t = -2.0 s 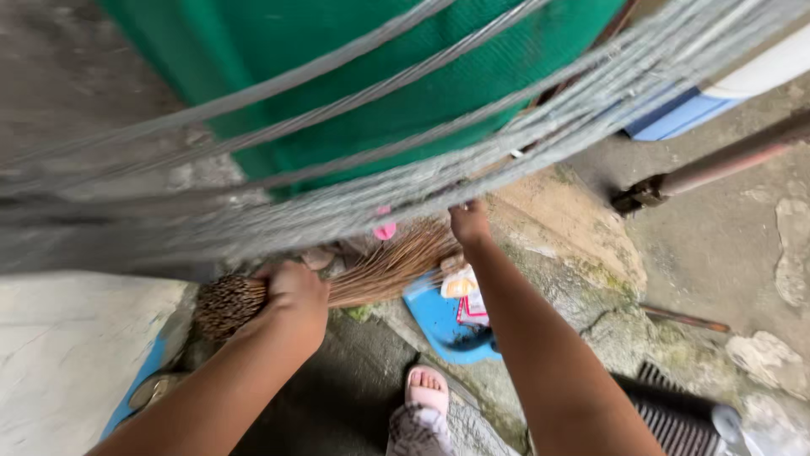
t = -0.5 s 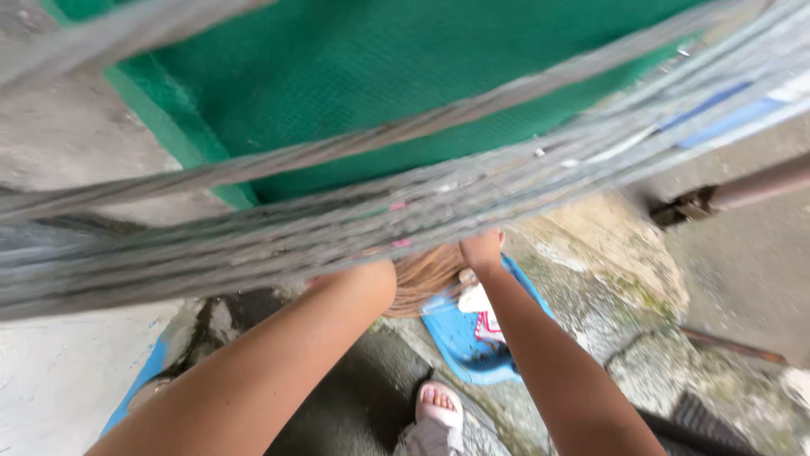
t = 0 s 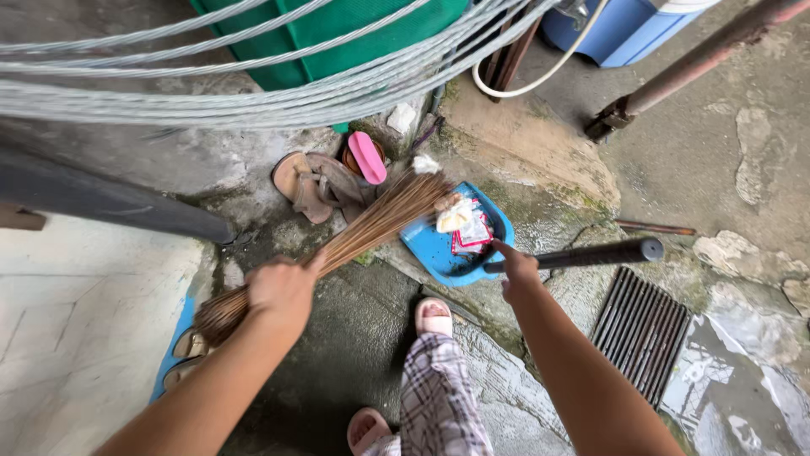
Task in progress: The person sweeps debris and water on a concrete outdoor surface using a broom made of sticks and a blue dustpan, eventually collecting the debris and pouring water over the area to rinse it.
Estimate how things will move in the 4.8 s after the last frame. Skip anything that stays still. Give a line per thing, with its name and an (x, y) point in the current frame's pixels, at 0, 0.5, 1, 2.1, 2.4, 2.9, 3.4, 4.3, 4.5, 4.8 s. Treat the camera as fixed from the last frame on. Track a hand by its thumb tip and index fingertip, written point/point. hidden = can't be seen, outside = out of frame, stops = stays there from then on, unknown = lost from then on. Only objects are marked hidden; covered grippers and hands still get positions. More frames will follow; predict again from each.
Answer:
stick broom: (332, 253) (328, 299) (391, 263) (433, 375) (380, 402) (366, 386) (288, 416) (356, 437) outside (423, 331)
blue long-handled dustpan: (458, 241) (484, 265) (532, 294) (559, 321) (548, 335) (521, 394) (510, 428) outside outside outside
red and white wrapper: (472, 232) (478, 244) (518, 282) (525, 313) (527, 321) (507, 368) (501, 399) (510, 439) outside outside
crumpled cream and orange paper: (453, 217) (458, 227) (504, 261) (543, 308) (516, 285) (496, 341) (481, 374) (502, 408) (530, 426) (538, 430)
small white tissue wad: (425, 163) (486, 194) (507, 197) hidden hidden hidden hidden hidden hidden hidden
left hand: (281, 287)/(317, 244) (216, 421)/(251, 336) (336, 279)/(372, 255) (346, 388)/(415, 362) outside/(290, 439) outside/(326, 401) outside outside outside (394, 420)/(398, 341)
right hand: (497, 244)/(513, 254) (603, 249)/(615, 260) (631, 310)/(636, 325) (640, 378)/(642, 391) (649, 440)/(654, 454) outside outside outside outside outside

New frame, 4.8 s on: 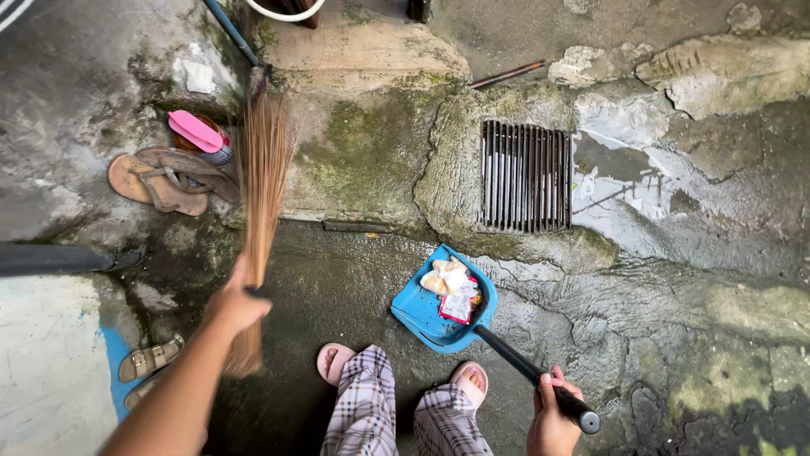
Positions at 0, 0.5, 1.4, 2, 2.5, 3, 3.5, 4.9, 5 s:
stick broom: (257, 234) (239, 255) (272, 231) (268, 225) (308, 298) (382, 324) (424, 354) (629, 301) (645, 271)
blue long-handled dustpan: (444, 301) (442, 296) (445, 300) (474, 301) (484, 306) (506, 317) (533, 326) (692, 341) (709, 336)
red and white wrapper: (459, 303) (454, 299) (457, 304) (487, 307) (496, 311) (519, 321) (545, 327) (709, 352) (724, 347)
crumpled cream and orange paper: (439, 279) (439, 274) (442, 278) (471, 279) (480, 286) (501, 294) (526, 302) (696, 312) (714, 307)
left hand: (262, 312)/(240, 252) (184, 358)/(191, 288) (198, 315)/(216, 251) (188, 315)/(208, 250) (266, 423)/(259, 358) (342, 446)/(324, 386) outside/(359, 407) (632, 358)/(623, 370) (648, 322)/(641, 332)
right hand: (547, 379)/(555, 381) (534, 370)/(539, 371) (516, 359)/(521, 364) (581, 408)/(592, 412) (571, 380)/(587, 382) (605, 376)/(613, 380) (639, 393)/(647, 395) outside outside

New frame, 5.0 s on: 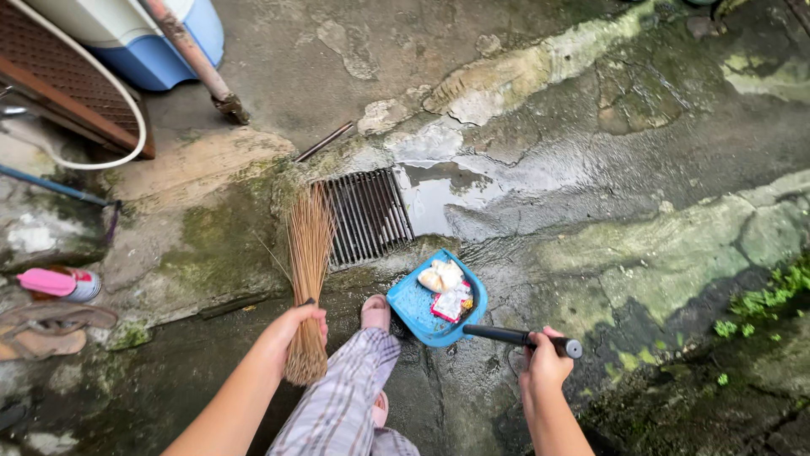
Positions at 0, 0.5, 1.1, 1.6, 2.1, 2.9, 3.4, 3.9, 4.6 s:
stick broom: (308, 281) (341, 178) (565, 154) (562, 189) (611, 172) (520, 189) (545, 198) (563, 186) (563, 174)
blue long-handled dustpan: (438, 299) (510, 250) (620, 218) (622, 210) (592, 199) (577, 195) (577, 197) (576, 195) (571, 200)
red and white wrapper: (449, 303) (523, 255) (633, 221) (632, 212) (614, 205) (585, 195) stops
crumpled cream and orange paper: (434, 277) (511, 230) (617, 202) (617, 196) (583, 187) (568, 182) stops
left hand: (323, 313)/(321, 321) (350, 189)/(350, 196) (588, 170)/(585, 174) (579, 202)/(576, 208) (619, 179)/(604, 184) (536, 200)/(533, 204) (563, 209)/(553, 213) (586, 201)/(558, 201) (580, 189)/(562, 192)
right hand: (536, 335)/(548, 331) (630, 298)/(644, 295) (723, 269)/(738, 268) (710, 250)/(723, 248) (677, 231)/(688, 226) (652, 224)/(662, 216) (648, 222)/(657, 215) (642, 218)/(652, 209) (637, 217)/(645, 208)

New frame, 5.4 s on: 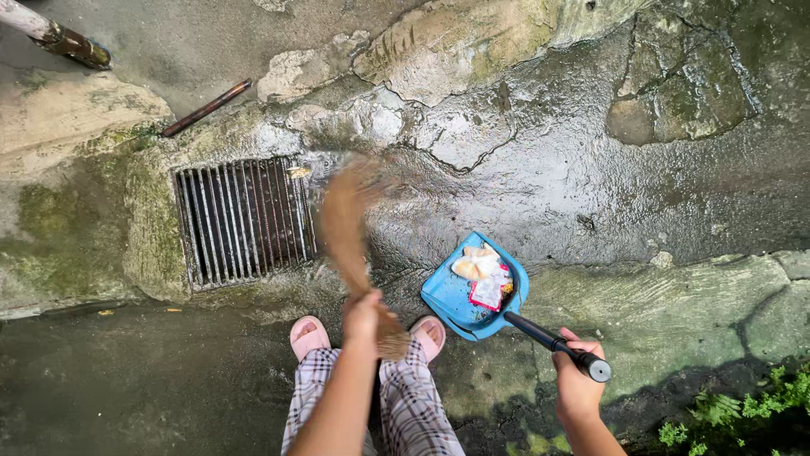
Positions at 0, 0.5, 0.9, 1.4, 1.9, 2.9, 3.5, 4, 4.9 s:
stick broom: (351, 260) (396, 281) (298, 294) (320, 297) (340, 288) (371, 294) (396, 278) (402, 291) (442, 321)
blue long-handled dustpan: (476, 288) (475, 286) (471, 288) (468, 286) (467, 286) (478, 288) (514, 270) (541, 251) (555, 251)
red and white wrapper: (489, 291) (487, 290) (483, 293) (479, 292) (478, 292) (490, 292) (526, 277) (551, 258) (565, 258)
crumpled cream and orange paper: (471, 265) (470, 264) (465, 265) (462, 265) (462, 264) (472, 266) (512, 248) (540, 230) (556, 230)
small yellow leaf: (300, 172) (300, 172) (300, 172) hidden hidden (437, 152) hidden hidden (533, 223)
left hand: (379, 291)/(379, 294) (419, 314)/(391, 297) (322, 348)/(285, 312) (338, 350)/(303, 314) (348, 366)/(318, 327) (370, 371)/(345, 322) (375, 339)/(369, 284) (371, 355)/(375, 299) (384, 400)/(395, 344)
right hand: (556, 354)/(570, 346) (556, 348)/(572, 339) (568, 358)/(585, 349) (555, 349)/(572, 338) (552, 346)/(568, 336) (562, 359)/(579, 351) (646, 368)/(670, 365) (627, 312)/(652, 308) (619, 310)/(643, 302)

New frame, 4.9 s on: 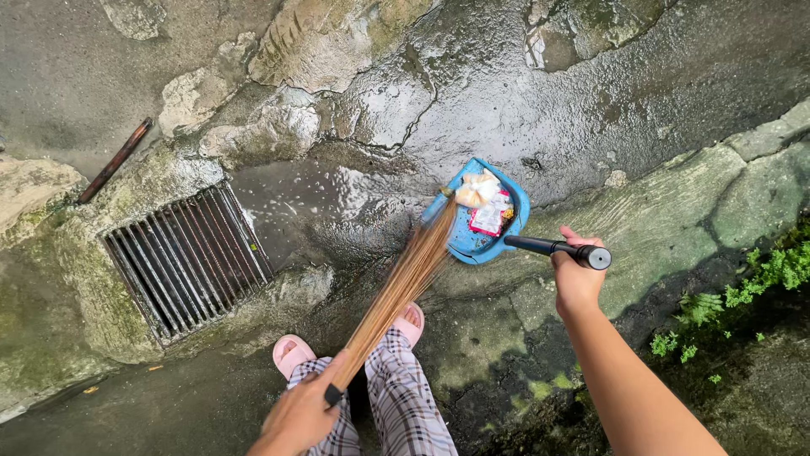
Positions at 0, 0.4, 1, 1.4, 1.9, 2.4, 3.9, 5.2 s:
stick broom: (380, 317) (381, 323) (248, 323) (303, 311) (312, 315) (337, 314) (359, 335) (125, 367)
blue long-handled dustpan: (478, 213) (478, 218) (452, 231) (438, 264) (409, 282) (402, 284) (460, 288) (408, 260)
red and white wrapper: (490, 217) (490, 222) (464, 236) (452, 269) (423, 286) (411, 288) (475, 293) (426, 264)
crumpled cream and orange paper: (473, 191) (474, 198) (451, 211) (437, 244) (405, 262) (393, 264) (461, 268) (400, 227)
small yellow leaf: (445, 191) (438, 202) (427, 217) (412, 251) (379, 272) (365, 275) (438, 275) hidden
left hand: (332, 414)/(337, 353) (333, 413)/(344, 350) (289, 402)/(271, 378) (317, 349)/(330, 353) (329, 360)/(324, 342) (355, 369)/(333, 333) (394, 389)/(354, 352) (164, 455)/(116, 399)
right hand: (554, 254)/(573, 241) (560, 263)/(580, 254) (589, 321)/(607, 322) (580, 353)/(598, 355) (538, 359)/(554, 362) (524, 356)/(538, 358) (580, 383)/(596, 389) (585, 261)/(601, 253)

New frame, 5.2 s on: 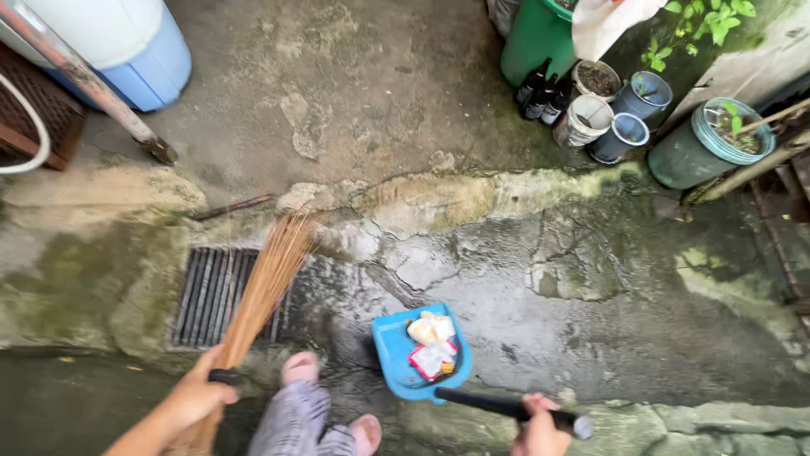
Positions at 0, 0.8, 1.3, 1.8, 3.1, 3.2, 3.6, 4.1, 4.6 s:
stick broom: (247, 327) (275, 148) (329, 24) outside outside outside outside outside outside
blue long-handled dustpan: (423, 352) (422, 168) (426, 74) outside outside outside outside outside outside
red and white wrapper: (433, 360) (430, 174) (434, 78) (404, 2) outside outside outside outside outside
crumpled cream and orange paper: (428, 329) (428, 149) (428, 57) outside outside outside outside outside outside
left hand: (235, 392)/(224, 344) (282, 174)/(274, 165) (341, 45)/(323, 39) outside outside outside outside outside outside
right hand: (528, 397)/(538, 397) (530, 162)/(544, 157) (514, 34)/(525, 29) outside outside outside outside outside outside

